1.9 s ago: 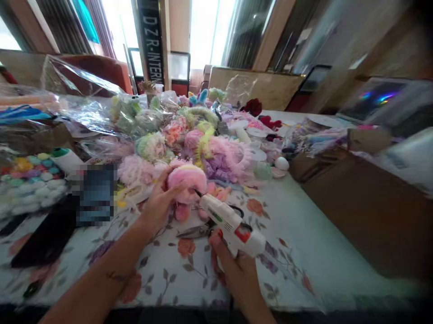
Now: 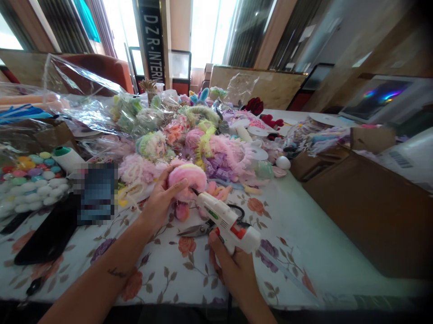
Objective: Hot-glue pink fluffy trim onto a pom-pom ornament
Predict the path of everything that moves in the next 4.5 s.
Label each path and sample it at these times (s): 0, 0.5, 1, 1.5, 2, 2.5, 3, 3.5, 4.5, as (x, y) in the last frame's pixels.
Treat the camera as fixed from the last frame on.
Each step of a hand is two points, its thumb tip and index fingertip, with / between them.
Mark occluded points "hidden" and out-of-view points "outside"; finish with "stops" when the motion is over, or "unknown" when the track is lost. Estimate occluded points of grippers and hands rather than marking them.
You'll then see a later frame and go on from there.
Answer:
round pink pom-pom ornament: (187, 182) (187, 182) (186, 181) (186, 181) (188, 183) (186, 182) (176, 174) (164, 167) (175, 176)
white hot glue gun: (230, 224) (230, 225) (231, 225) (231, 224) (234, 224) (233, 223) (343, 225) (333, 204) (334, 209)
black-handled scissors: (205, 229) (205, 229) (205, 229) (205, 229) (205, 229) (205, 229) (205, 229) (205, 229) (250, 228)
left hand: (188, 179)/(183, 164) (187, 179)/(181, 162) (186, 178)/(180, 162) (186, 179)/(180, 163) (189, 181)/(184, 165) (186, 179)/(180, 163) (166, 171)/(171, 164) (158, 164)/(156, 158) (170, 171)/(170, 166)
right hand: (211, 230)/(214, 258) (211, 231)/(213, 258) (211, 230)/(214, 257) (212, 229)/(213, 255) (213, 230)/(214, 252) (213, 229)/(208, 237) (303, 228)/(302, 237) (316, 210)/(319, 218) (269, 231)/(258, 224)

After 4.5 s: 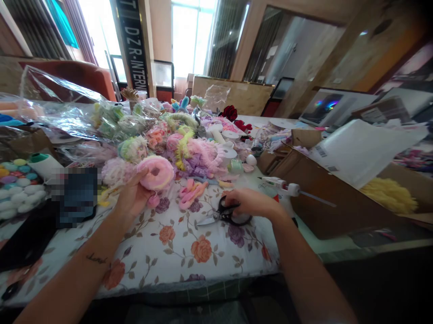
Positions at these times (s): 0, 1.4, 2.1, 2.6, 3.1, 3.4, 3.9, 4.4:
round pink pom-pom ornament: (155, 174) (152, 172) (152, 172) (158, 178) (161, 181) (165, 185) (170, 192) (170, 192)
black-handled scissors: (222, 215) (231, 209) stops
pink fluffy trim strip: (191, 193) (227, 169) (194, 197) (224, 193) (220, 188) (219, 187) (214, 189) (210, 190)
left hand: (149, 169)/(150, 165) (145, 167)/(146, 163) (145, 168)/(147, 165) (154, 171)/(154, 169) (160, 173)/(158, 170) (167, 176)/(164, 170) (174, 184)/(171, 175) (174, 185)/(172, 174)
right hand: (235, 214)/(227, 210) (205, 147)/(207, 148) (196, 190)/(192, 193) (187, 195)/(188, 199) (192, 181)/(195, 186) (186, 184)/(190, 189) (183, 192)/(177, 196) (182, 193)/(174, 198)

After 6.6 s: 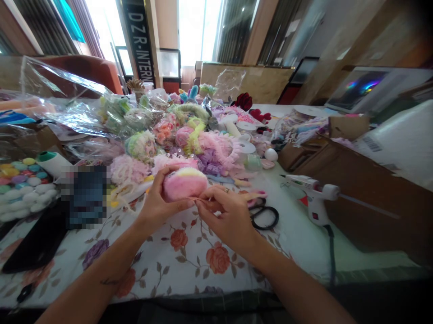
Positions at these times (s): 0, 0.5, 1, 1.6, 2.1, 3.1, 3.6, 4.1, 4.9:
round pink pom-pom ornament: (185, 184) (186, 185) (185, 189) (182, 187) (183, 188) (183, 196) (184, 195) (180, 194) (168, 189)
pink fluffy trim strip: (250, 196) (251, 196) (248, 197) (245, 196) (247, 197) (245, 197) (247, 197) (247, 197) (231, 193)
left hand: (194, 200)/(179, 169) (193, 196)/(180, 169) (189, 193)/(178, 174) (186, 190)/(175, 175) (195, 194)/(177, 174) (190, 194)/(179, 178) (191, 194)/(184, 177) (186, 192)/(182, 178) (172, 183)/(171, 182)
right hand: (199, 199)/(200, 205) (198, 201)/(200, 205) (195, 196)/(205, 205) (195, 197)/(203, 205) (195, 196)/(203, 201) (195, 194)/(197, 194) (197, 191)/(199, 193) (194, 194)/(195, 194) (251, 172)/(251, 174)

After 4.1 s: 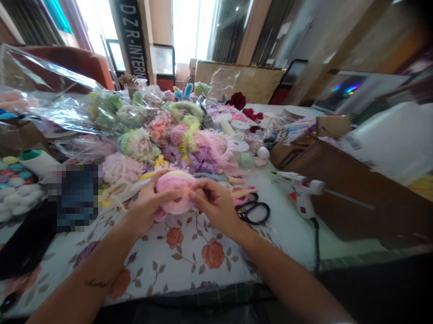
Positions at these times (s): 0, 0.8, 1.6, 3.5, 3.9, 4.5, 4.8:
round pink pom-pom ornament: (176, 192) (164, 187) (164, 186) (165, 186) (168, 187) (173, 188) (172, 189)
pink fluffy trim strip: (242, 193) (226, 190) (228, 191) (189, 194) (186, 190) (187, 188) (183, 190)
left hand: (183, 190)/(178, 176) (168, 180)/(167, 180) (169, 181)/(168, 179) (168, 179)/(170, 173) (170, 182)/(173, 172) (171, 186)/(176, 172) (172, 192)/(176, 173)
right hand: (190, 192)/(191, 192) (245, 169)/(245, 171) (250, 162)/(255, 168) (193, 192)/(199, 193) (184, 186)/(191, 187) (186, 183)/(183, 185) (180, 186)/(180, 193)

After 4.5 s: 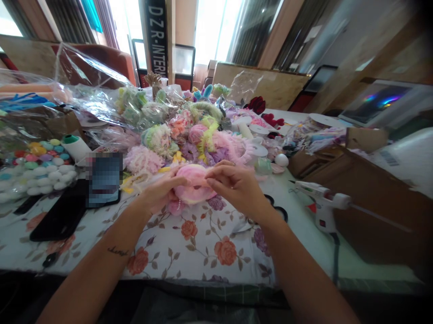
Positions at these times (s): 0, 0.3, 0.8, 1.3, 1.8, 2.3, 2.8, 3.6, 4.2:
pink fluffy trim strip: (209, 184) (203, 186) (200, 188) (204, 187) (213, 184) (213, 186) (213, 188) (251, 194) (252, 195)
left hand: (193, 181)/(196, 169) (193, 186)/(196, 170) (197, 187)/(197, 170) (197, 188)/(199, 172) (198, 184)/(197, 171) (200, 188)/(198, 175) (201, 186)/(199, 175) (198, 178)/(196, 170) (197, 177)/(195, 168)
right hand: (209, 179)/(205, 180) (201, 182)/(200, 188) (199, 181)/(200, 185) (200, 177)/(198, 185) (214, 182)/(216, 183) (208, 176)/(209, 179) (212, 175)/(213, 180) (203, 184)/(201, 190) (199, 184)/(200, 190)

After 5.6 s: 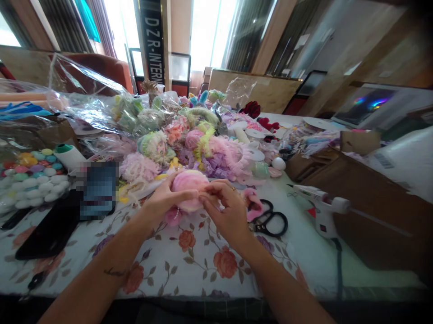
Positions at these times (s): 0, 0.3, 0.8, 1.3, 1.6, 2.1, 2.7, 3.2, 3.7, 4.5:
right hand: (203, 194)/(205, 192) (206, 195)/(205, 193) (204, 194)/(207, 189) (204, 193)/(210, 181) (195, 197)/(201, 179) (198, 197)/(202, 180) (200, 195)/(203, 179) (201, 198)/(204, 181) (202, 198)/(205, 183) (204, 190)/(205, 174)

